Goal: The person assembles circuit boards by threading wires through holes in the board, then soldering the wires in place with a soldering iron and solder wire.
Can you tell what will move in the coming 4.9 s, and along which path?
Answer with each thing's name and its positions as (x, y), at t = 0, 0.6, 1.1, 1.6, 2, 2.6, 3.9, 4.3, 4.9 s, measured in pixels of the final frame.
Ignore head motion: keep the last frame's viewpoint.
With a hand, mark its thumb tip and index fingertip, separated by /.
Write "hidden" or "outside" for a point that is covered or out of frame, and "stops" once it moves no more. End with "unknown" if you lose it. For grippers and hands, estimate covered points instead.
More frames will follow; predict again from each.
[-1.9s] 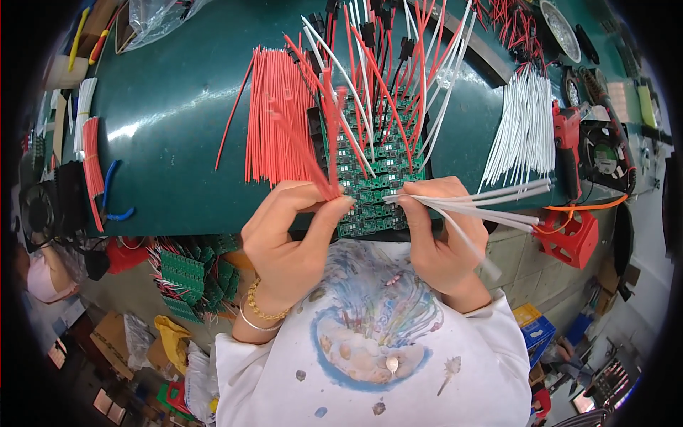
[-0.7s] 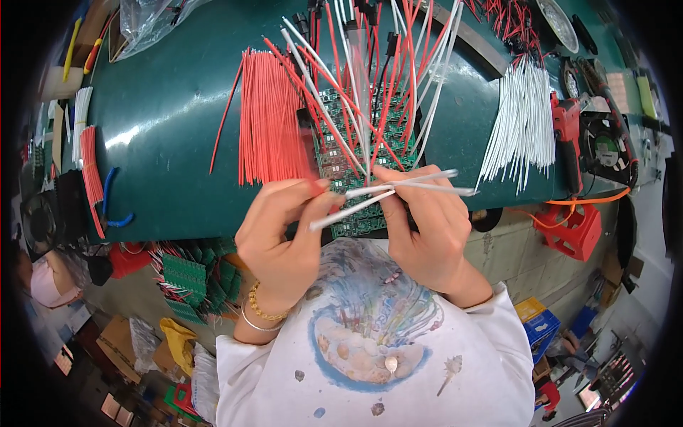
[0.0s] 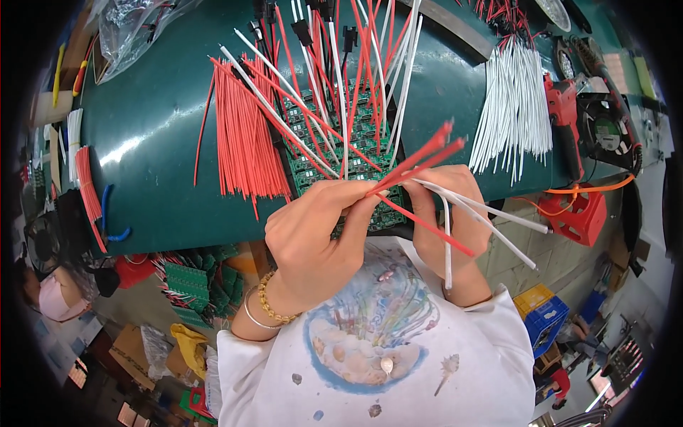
small bunch of red wires: (408, 171) (416, 147) (289, 188) (352, 174) (325, 185) (334, 179) (397, 135) (286, 228) (319, 195)
small bunch of white wires: (467, 208) (427, 157) (435, 218) (413, 219) (317, 213) (473, 220) (482, 198) (438, 222) (375, 199)
left hand: (371, 194)/(365, 187) (368, 189)/(364, 180) (326, 224)/(313, 218) (331, 210)/(321, 207) (320, 213)/(314, 209) (365, 219)/(358, 209) (367, 203)/(363, 195) (327, 232)/(318, 230) (335, 228)/(327, 227)
right hand: (412, 182)/(419, 167) (405, 180)/(416, 167) (391, 209)/(399, 200) (366, 207)/(371, 198) (368, 204)/(368, 191) (426, 194)/(434, 187) (423, 191)/(439, 185) (373, 220)/(383, 217) (363, 216)/(371, 204)

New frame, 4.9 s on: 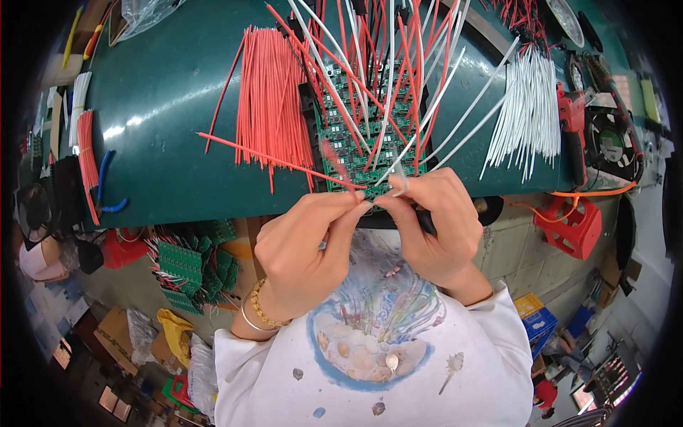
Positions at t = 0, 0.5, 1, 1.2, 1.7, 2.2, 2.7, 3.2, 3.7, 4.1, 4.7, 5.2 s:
single white wire: hidden hidden hidden (556, 165) (505, 184) (475, 159) (457, 124) (478, 158) (483, 154) (485, 158) (482, 132) (482, 132)
single red wire: hidden hidden hidden hidden hidden hidden (125, 195) (430, 232) (434, 231) (443, 198) (459, 153) (470, 117)
loose red wire: hidden hidden hidden hidden hidden (163, 139) (207, 110) stops
left hand: (355, 207)/(348, 203) (227, 116)/(216, 106) (253, 111)/(243, 93) (240, 120)/(232, 111) (238, 116)/(233, 119) (185, 153)/(187, 155) (169, 184)/(168, 187) (400, 205)/(398, 196) (397, 203)/(395, 193) (404, 200)/(402, 191) (367, 201)/(370, 153) (368, 200)/(374, 150)
right hand: (383, 196)/(397, 182) (519, 123)/(527, 132) (542, 129)/(540, 143) (529, 160)/(528, 167) (450, 184)/(461, 191) (425, 181)/(444, 188) (435, 186)/(442, 180) (454, 190)/(450, 177) (452, 190)/(449, 177) (453, 194)/(450, 181) (408, 176)/(397, 141) (522, 108)/(522, 101)

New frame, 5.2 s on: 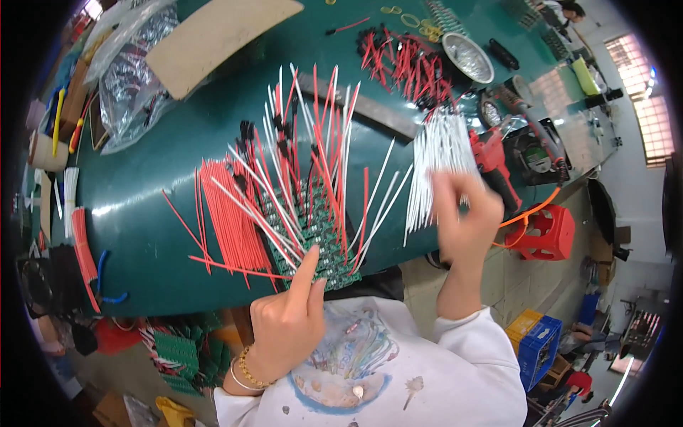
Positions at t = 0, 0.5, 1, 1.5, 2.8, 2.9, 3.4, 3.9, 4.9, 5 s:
bunch of red-black connector leads: (430, 94) (423, 82) (409, 135) (390, 158) stops
red-black lead with black plug: hidden hidden hidden (436, 181) (386, 307) (370, 311) (349, 304) (329, 282) (298, 234) (292, 224)
left hand: (317, 283)/(313, 247) (319, 279)/(317, 255) (321, 281)/(322, 259) (351, 294)/(356, 272) (364, 315)/(373, 300) (355, 315)/(363, 303) (338, 309)/(342, 297) (306, 292)/(315, 277) (308, 251)/(300, 252) (303, 241)/(297, 246)
right hand: (425, 180)/(425, 173) (423, 79)/(433, 78) (411, 153)/(416, 162) (439, 173)/(437, 184) (377, 321)/(386, 305) (372, 324)/(375, 309) (359, 307)/(350, 286) (356, 273)/(337, 256) (348, 230)/(333, 209) (328, 200)/(318, 183)

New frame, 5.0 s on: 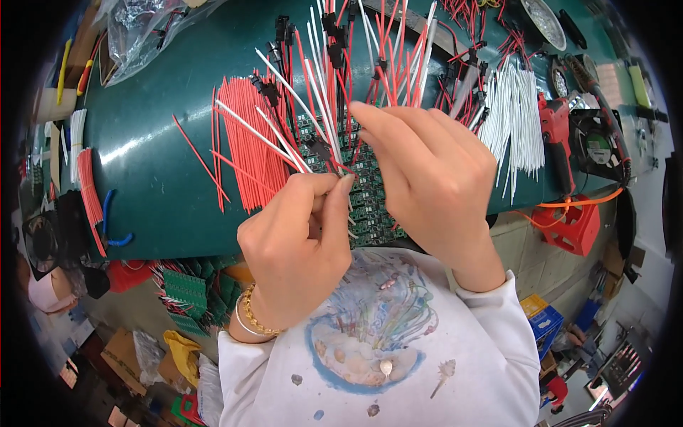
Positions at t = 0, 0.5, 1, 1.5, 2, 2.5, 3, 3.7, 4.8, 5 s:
red-black lead with black plug: (332, 160) (320, 143) (319, 135) (310, 131) stops
red-black lead with black plug: hidden hidden hidden hidden (500, 149) (425, 268) (386, 248) (382, 226) (335, 133) (335, 133)
red-black lead with black plug: hidden hidden hidden hidden hidden hidden hidden hidden (474, 244) (457, 249)
left hand: (341, 183)/(333, 189) (338, 174)/(328, 182) (339, 170)/(326, 179) (323, 188)/(312, 194) (377, 245)/(375, 239) (379, 262)/(392, 249) (347, 234)/(352, 222) (352, 229)/(358, 217) (415, 263)/(418, 248) (396, 251)/(399, 242)
right hand: (380, 135)/(371, 112) (353, 136)/(358, 129) (383, 137)/(377, 123) (486, 147)/(490, 140) (494, 164)/(503, 156) (407, 260)/(413, 250) (400, 240)/(390, 217) (397, 225)/(389, 205) (425, 246)/(438, 231) (411, 245)/(417, 235)

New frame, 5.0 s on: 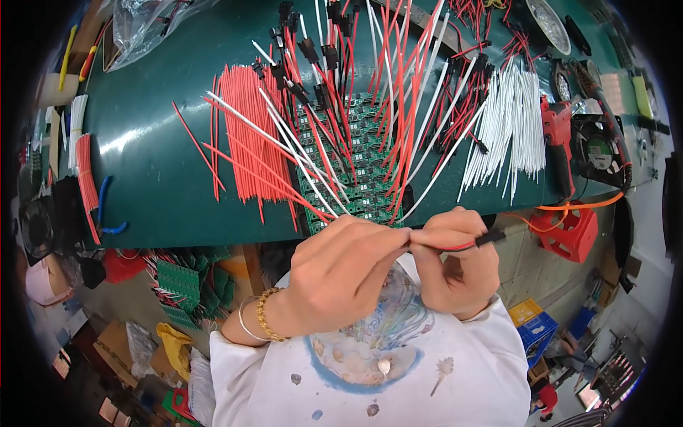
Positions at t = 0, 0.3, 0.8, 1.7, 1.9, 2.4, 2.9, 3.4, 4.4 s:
red-black lead with black plug: (455, 247) (415, 279) (383, 236) (345, 203) (336, 209) (343, 194) (332, 202) (331, 196) (322, 153)
left hand: (392, 247)/(395, 237) (370, 268)/(379, 256) (343, 234)/(353, 222) (349, 220)/(346, 212) (345, 216)/(341, 207) (343, 214)/(340, 209) (344, 215)/(342, 205) (338, 217)/(335, 202) (348, 182)/(331, 195)
right hand: (407, 242)/(414, 231) (397, 273)/(399, 265) (388, 229)/(388, 217) (376, 195)/(376, 190) (370, 196)/(373, 187) (375, 196)/(375, 189) (364, 197)/(368, 193) (357, 198)/(365, 193) (506, 164)/(506, 160)

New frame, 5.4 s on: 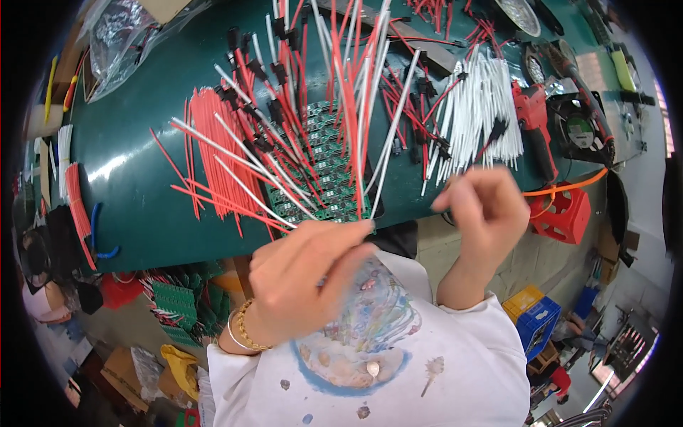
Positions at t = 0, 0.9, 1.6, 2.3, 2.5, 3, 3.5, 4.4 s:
red-black lead with black plug: (480, 155) (346, 275) (315, 175) stops
red-black lead with black plug: hidden hidden hidden (493, 263) (443, 293) (370, 288) (363, 275) (336, 193)
left hand: (361, 244)/(358, 232) (325, 276)/(328, 260) (339, 225)/(321, 226) (367, 262)/(381, 237) (360, 293)/(378, 281) (325, 276)/(338, 262) (330, 261)/(338, 249) (272, 230)/(263, 205)
right hand: (445, 187)/(446, 183) (362, 244)/(358, 240) (443, 145)/(448, 143) (460, 229)/(470, 230) (407, 297)/(419, 284) (371, 264)/(372, 259) (362, 251)/(363, 248) (339, 232)/(345, 218)

